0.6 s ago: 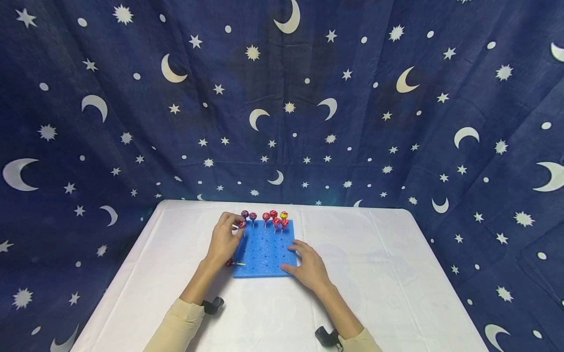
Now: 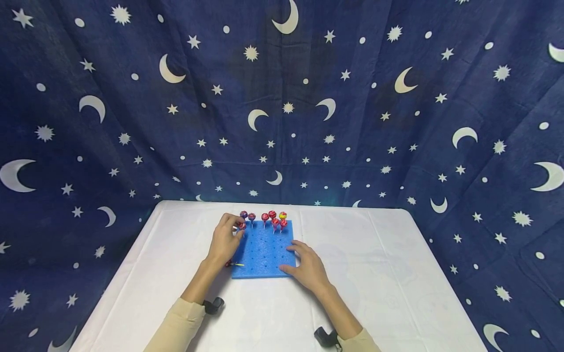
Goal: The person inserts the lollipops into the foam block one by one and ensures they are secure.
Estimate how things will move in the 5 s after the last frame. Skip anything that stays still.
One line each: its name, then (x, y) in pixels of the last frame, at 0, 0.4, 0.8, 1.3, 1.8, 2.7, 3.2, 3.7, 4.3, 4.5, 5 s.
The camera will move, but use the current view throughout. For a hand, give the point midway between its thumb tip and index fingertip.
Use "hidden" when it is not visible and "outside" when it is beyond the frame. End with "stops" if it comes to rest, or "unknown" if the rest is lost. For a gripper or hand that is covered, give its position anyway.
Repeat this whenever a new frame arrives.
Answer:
purple lollipop: hidden hidden hidden hidden (231, 243) (227, 236) (228, 231) (233, 226) (240, 221) (242, 221) (247, 221)
left hand: (244, 228) (244, 229) (244, 228) (243, 228) (229, 234) (231, 241) (230, 233) (237, 227) (244, 223) (246, 222) (252, 223)

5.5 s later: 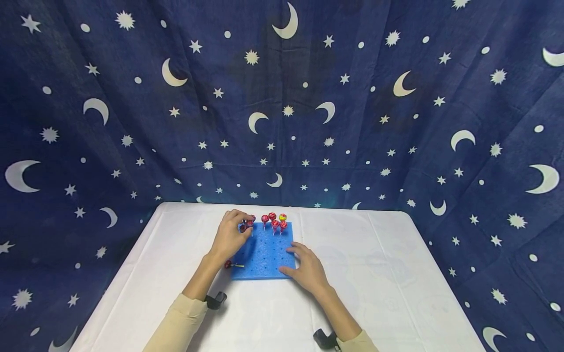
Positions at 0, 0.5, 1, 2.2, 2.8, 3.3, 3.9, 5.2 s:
red lollipop: (227, 264) (227, 264) (227, 264) (227, 264) (227, 264) (227, 264) (226, 263) (228, 245)
left hand: (254, 225) (254, 226) (254, 226) (254, 227) (238, 227) (232, 261) (229, 267) (231, 247)

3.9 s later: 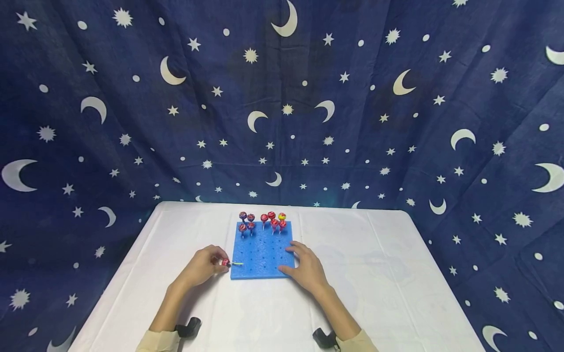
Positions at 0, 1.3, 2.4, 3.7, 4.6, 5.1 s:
red lollipop: (226, 262) (227, 244) (230, 236) (242, 232) (247, 230) (249, 232)
left hand: (228, 266) (230, 246) (233, 237) (246, 233) stops

